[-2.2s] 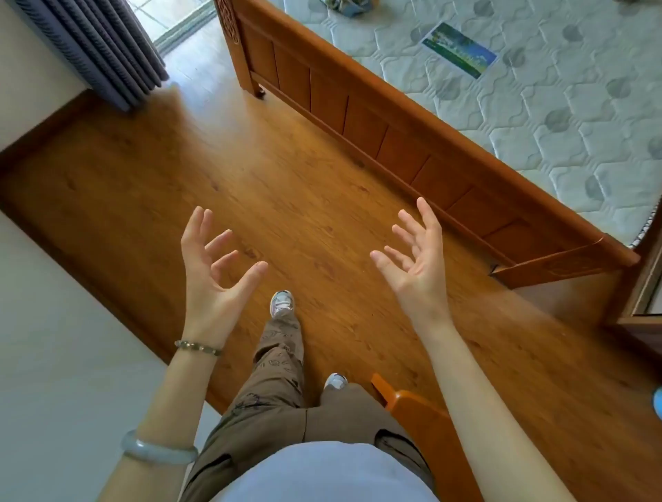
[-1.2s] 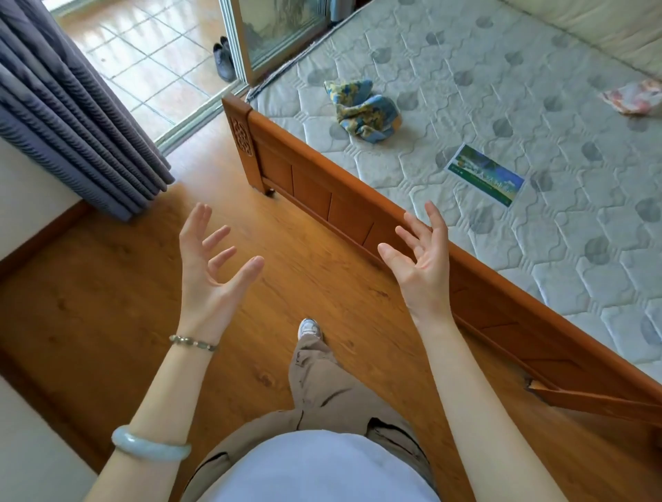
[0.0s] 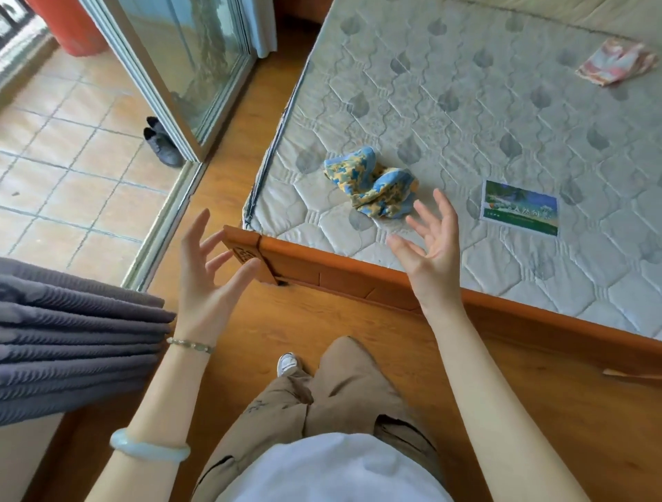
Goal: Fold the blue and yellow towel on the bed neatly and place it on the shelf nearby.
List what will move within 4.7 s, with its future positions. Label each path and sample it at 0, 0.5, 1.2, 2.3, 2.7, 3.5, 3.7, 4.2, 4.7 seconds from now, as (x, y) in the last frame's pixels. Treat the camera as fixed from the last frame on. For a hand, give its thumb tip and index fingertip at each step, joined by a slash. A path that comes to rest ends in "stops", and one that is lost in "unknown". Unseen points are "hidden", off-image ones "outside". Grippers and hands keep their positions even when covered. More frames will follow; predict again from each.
blue and yellow patterned towel: (372, 185) (372, 185) (372, 185) (372, 185) (367, 189) (368, 106) (372, 77) (391, 31) (368, 133)
left hand: (262, 259)/(213, 208) (286, 168)/(252, 127) (337, 95)/(313, 67) (362, 145)/(366, 143) (364, 157)/(378, 154) (322, 63)/(325, 63) (310, 15)/(319, 12) outside (291, 128)/(302, 132)
right hand: (389, 237)/(432, 192) (391, 164)/(429, 130) (413, 110)/(443, 85) (410, 172)/(408, 159) (405, 187)/(399, 184) (424, 99)/(428, 97) (451, 85)/(449, 82) (502, 19)/(503, 28) (448, 182)/(437, 177)

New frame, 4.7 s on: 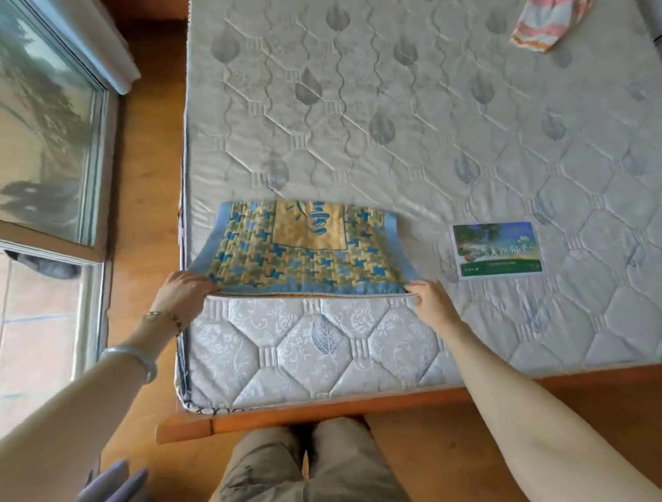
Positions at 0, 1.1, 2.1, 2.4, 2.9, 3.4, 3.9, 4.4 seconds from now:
blue and yellow patterned towel: (304, 250) (302, 290) (302, 288) (302, 288) (302, 288) (302, 288) (318, 280) (336, 290)
left hand: (196, 292)/(213, 290) (224, 265)/(223, 267) (294, 289)/(292, 267) (263, 278)/(252, 258) (228, 285)/(203, 275) (218, 285)/(209, 290) (271, 274)/(267, 270) (316, 311)/(302, 276)
right hand: (426, 302)/(410, 290) (388, 264)/(389, 263) (299, 290)/(297, 273) (332, 282)/(337, 263) (321, 277)/(332, 259) (260, 289)/(269, 271) (287, 283)/(283, 283) (327, 286)/(332, 292)

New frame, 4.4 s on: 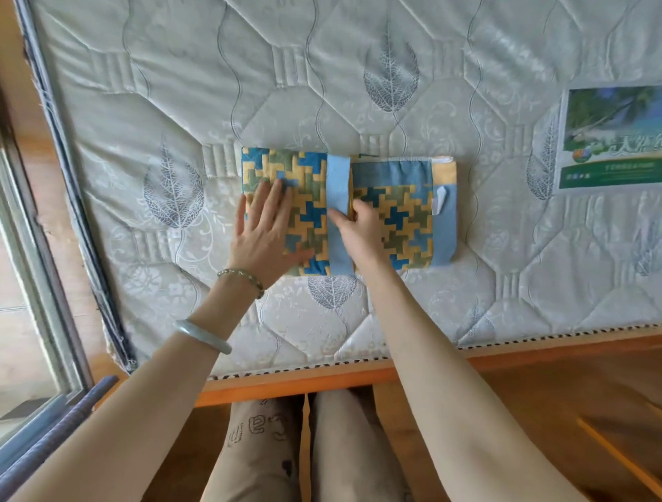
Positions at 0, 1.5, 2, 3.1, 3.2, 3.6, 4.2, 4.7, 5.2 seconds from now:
blue and yellow patterned towel: (346, 213) (343, 213) (305, 210) (298, 211) (298, 211) (298, 211) (301, 230) (348, 339) hidden
left hand: (313, 252)/(287, 191) (354, 264)/(341, 167) (277, 194)/(298, 202) (295, 219)/(286, 181) (291, 212)/(284, 175) (285, 225)/(273, 186) (278, 239)/(260, 218) (292, 384)/(297, 304) unknown
right hand: (332, 210)/(341, 221) (431, 225)/(432, 223) (323, 227)/(333, 220) (310, 217)/(312, 182) (309, 198)/(313, 162) (309, 218)/(325, 189) (324, 224)/(329, 222) (423, 323)/(409, 296) unknown

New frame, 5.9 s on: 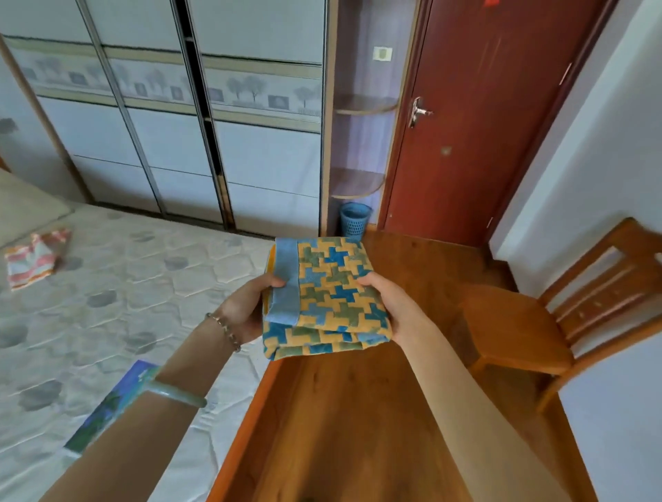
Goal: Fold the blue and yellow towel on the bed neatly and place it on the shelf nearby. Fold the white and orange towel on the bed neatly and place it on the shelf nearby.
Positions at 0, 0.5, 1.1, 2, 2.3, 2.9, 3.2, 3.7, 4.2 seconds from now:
blue and yellow patterned towel: (325, 295) (379, 194) (396, 143) (385, 98) (380, 94) (376, 86) (378, 89) stops
left hand: (287, 287)/(304, 285) (360, 181)/(365, 187) (382, 135)/(386, 138) (373, 93)/(377, 97) (368, 91)/(371, 92) (368, 91)/(368, 90) (373, 88)/(361, 76) (376, 96)/(362, 92) (373, 78)/(353, 71)
right hand: (355, 283)/(349, 285) (398, 190)/(395, 194) (410, 139)/(407, 144) (395, 95)/(392, 98) (388, 91)/(386, 95) (387, 84)/(387, 82) (381, 85)/(379, 84) (375, 95)/(372, 93) (369, 83)/(362, 67)

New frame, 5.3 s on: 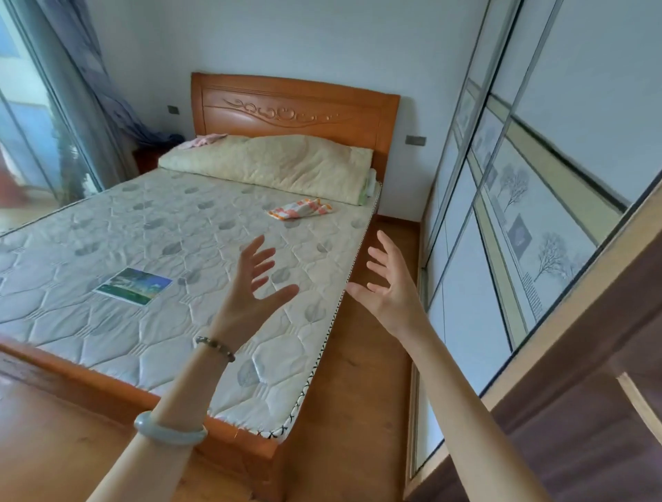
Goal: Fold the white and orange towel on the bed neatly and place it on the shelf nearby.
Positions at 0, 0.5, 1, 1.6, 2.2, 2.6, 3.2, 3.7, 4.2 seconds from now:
left hand: (297, 291)/(267, 237) (346, 206)/(325, 178) (361, 161)/(348, 143) (376, 145)/(361, 134) (354, 148)/(341, 138) (338, 148)/(322, 144) (310, 167)/(297, 164) (284, 205)/(277, 205) (272, 212)/(272, 214)
right hand: (342, 284)/(376, 231) (377, 206)/(399, 178) (380, 161)/(397, 142) (387, 143)/(396, 130) (364, 140)/(364, 130) (344, 142)/(340, 133) (319, 159)/(313, 155) (305, 196)/(302, 196) (307, 200)/(305, 203)

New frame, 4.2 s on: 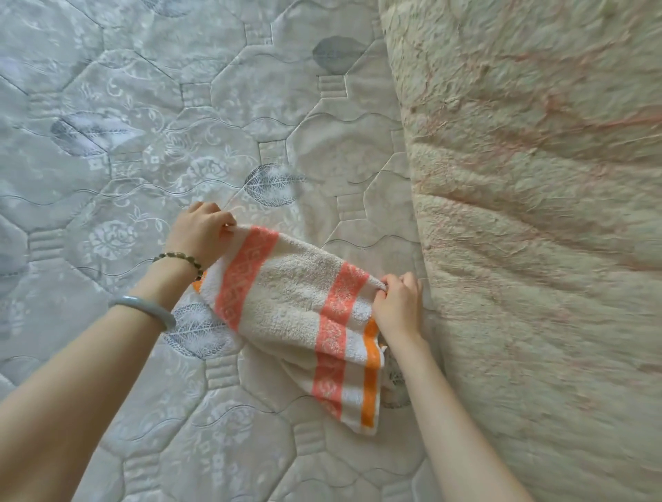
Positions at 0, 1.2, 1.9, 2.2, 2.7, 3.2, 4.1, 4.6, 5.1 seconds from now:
white and orange striped towel: (295, 305) outside (249, 443) (244, 427) (253, 383) (250, 385) (250, 385) (249, 387) (245, 419)
right hand: (390, 293)/(385, 285) (660, 270)/(548, 180) outside (361, 426)/(351, 426) (351, 325)/(348, 324) (247, 384)/(248, 347) (296, 390)/(307, 353) (269, 422)/(277, 374) (235, 426)/(238, 395)

